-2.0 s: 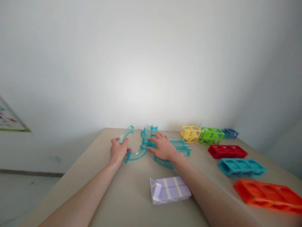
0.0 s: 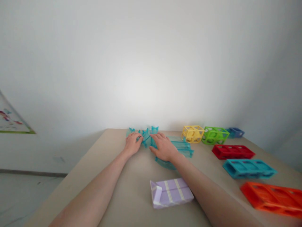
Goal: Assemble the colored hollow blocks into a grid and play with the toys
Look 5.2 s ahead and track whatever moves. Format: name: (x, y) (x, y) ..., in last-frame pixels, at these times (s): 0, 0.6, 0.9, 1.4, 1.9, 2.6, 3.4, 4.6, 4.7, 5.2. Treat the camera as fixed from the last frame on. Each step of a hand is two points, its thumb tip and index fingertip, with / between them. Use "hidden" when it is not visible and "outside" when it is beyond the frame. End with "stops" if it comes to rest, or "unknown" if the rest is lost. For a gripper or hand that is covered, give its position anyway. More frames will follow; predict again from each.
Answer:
translucent teal curved track: (133, 133) (140, 134) (136, 133) (141, 135) (140, 134) (139, 132) (143, 132) hidden hidden hidden
translucent teal curved track: (144, 140) (144, 140) (141, 141) (145, 140) (147, 141) (146, 139) (151, 140) hidden hidden hidden
translucent teal straight track: (183, 151) (183, 151) (183, 151) (183, 151) (183, 151) (183, 151) hidden (159, 132) (158, 128) (159, 121)
translucent teal straight track: (180, 145) (180, 145) (180, 145) (180, 145) (180, 145) (180, 145) hidden (163, 127) (163, 126) (166, 131)
left hand: (142, 137)/(143, 139) (139, 134)/(140, 137) (134, 134)/(135, 136) (139, 136)/(140, 134) unknown

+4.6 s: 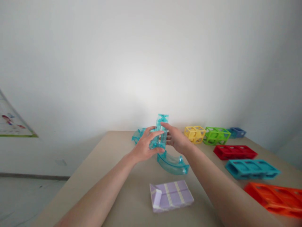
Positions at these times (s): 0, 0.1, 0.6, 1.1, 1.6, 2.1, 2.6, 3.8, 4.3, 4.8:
translucent teal straight track: (159, 134) (159, 130) (159, 122) (144, 120) (125, 130) (135, 135) (135, 135) hidden hidden hidden
translucent teal straight track: (163, 129) (163, 127) (167, 132) (166, 130) (168, 139) (164, 139) (171, 141) stops
wide translucent teal curved track: (172, 166) (172, 166) (172, 166) (172, 166) (172, 166) (172, 166) (172, 166) (156, 133) (156, 133) (157, 136)
left hand: (163, 150)/(162, 132) (163, 148)/(160, 134) (157, 135)/(152, 132) (142, 128)/(136, 124) (126, 136)/(125, 132) (137, 136)/(135, 129) (147, 143)/(139, 127) (154, 146)/(154, 140) (148, 140)/(151, 137) (147, 142)/(150, 134)
right hand: (161, 124)/(159, 129) (158, 129)/(157, 132) (164, 127)/(164, 127) (168, 126)/(168, 126) (167, 129)/(164, 131) (164, 141)/(162, 140) unknown

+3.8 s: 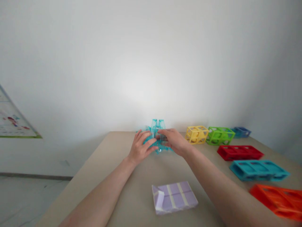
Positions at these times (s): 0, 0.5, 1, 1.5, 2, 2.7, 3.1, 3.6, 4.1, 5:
purple and white snake puzzle: (175, 197) (175, 197) (175, 197) (161, 168) (156, 160) (152, 152) (146, 151) (146, 154) (140, 155) (140, 156)
left hand: (156, 147)/(156, 141) (150, 141)/(153, 138) (148, 143)/(151, 134) (143, 153)/(146, 153) (156, 158)/(153, 152) (151, 153)/(149, 150) (150, 153)/(147, 150) (151, 155)/(147, 152) (143, 146)/(143, 152) (147, 150)/(141, 152)
right hand: (158, 131)/(157, 134) (163, 135)/(163, 132) (163, 137)/(164, 132) (155, 175)/(157, 163) (159, 154)/(154, 161) (151, 163)/(151, 151) (154, 160)/(151, 148) (148, 170)/(152, 160) (153, 168)/(155, 169) (153, 163)/(151, 160)

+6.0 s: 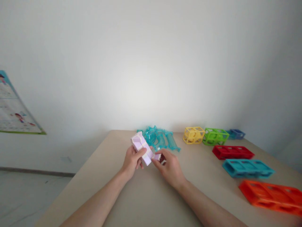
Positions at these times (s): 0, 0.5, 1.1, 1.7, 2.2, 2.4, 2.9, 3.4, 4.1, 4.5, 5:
purple and white snake puzzle: (143, 149) (140, 150) (140, 152) (138, 152) (140, 151) (141, 151) (148, 156) (150, 177) (152, 185) (159, 171) (151, 168)
left hand: (146, 147)/(145, 148) (144, 145)/(147, 151) (143, 147)/(145, 149) (139, 149)/(143, 147) (142, 153)/(143, 146) (142, 155)/(144, 144) (146, 145)/(145, 144) (152, 152)/(154, 153) (153, 157)/(157, 158) (152, 154)/(155, 157) (147, 149)/(153, 158)
right hand: (153, 160)/(155, 157) (149, 162)/(151, 159) (152, 159)/(152, 162) (153, 159)/(151, 172) (157, 158)/(155, 166) (159, 156)/(158, 164) (150, 162)/(153, 173) (150, 159)/(150, 167) (149, 164)/(153, 173) (157, 160)/(161, 171) (157, 166)/(157, 176)

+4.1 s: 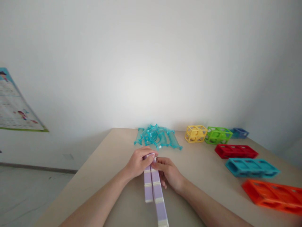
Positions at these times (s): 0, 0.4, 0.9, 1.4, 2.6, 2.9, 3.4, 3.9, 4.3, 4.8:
purple and white snake puzzle: (154, 183) (160, 169) (153, 166) (157, 164) (155, 172) (157, 173) (158, 171) (159, 158) (158, 163) (155, 172)
left hand: (154, 155)/(158, 156) (153, 152)/(156, 155) (149, 147)/(154, 157) (151, 150)/(154, 151) (153, 157)/(154, 157) (153, 159)/(154, 159) (150, 161)/(153, 162) (142, 143)/(153, 144) (142, 144)/(149, 151) (147, 144)/(144, 162)
right hand: (151, 162)/(154, 171) (159, 159)/(163, 169) (159, 165)/(159, 174) (159, 157)/(155, 169) (153, 161)/(163, 175) (155, 163)/(159, 181) (160, 164)/(163, 182) (161, 154)/(156, 162) (157, 156)/(154, 167) (155, 174)/(157, 186)

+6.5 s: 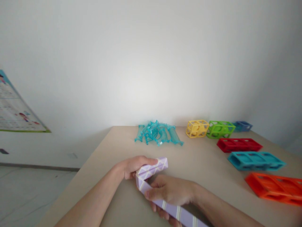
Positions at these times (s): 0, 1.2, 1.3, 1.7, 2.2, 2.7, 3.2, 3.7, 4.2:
purple and white snake puzzle: (147, 188) (148, 178) (148, 178) (150, 172) (146, 182) (158, 171) (157, 163) (157, 167) (156, 164)
left hand: (157, 161)/(153, 172) (154, 151)/(155, 162) (153, 151)/(155, 161) (149, 144)/(151, 153) (155, 155)/(152, 167) (146, 153)/(154, 154) (152, 150)/(150, 155) (155, 157)/(153, 169) (148, 149)/(154, 162)
right hand: (146, 197)/(154, 209) (146, 180)/(148, 186) (146, 180)/(148, 185) (149, 169)/(147, 178) (145, 188)/(145, 191) (157, 162)/(152, 175) (156, 157)/(152, 167) (153, 159)/(154, 172) (153, 160)/(155, 170)

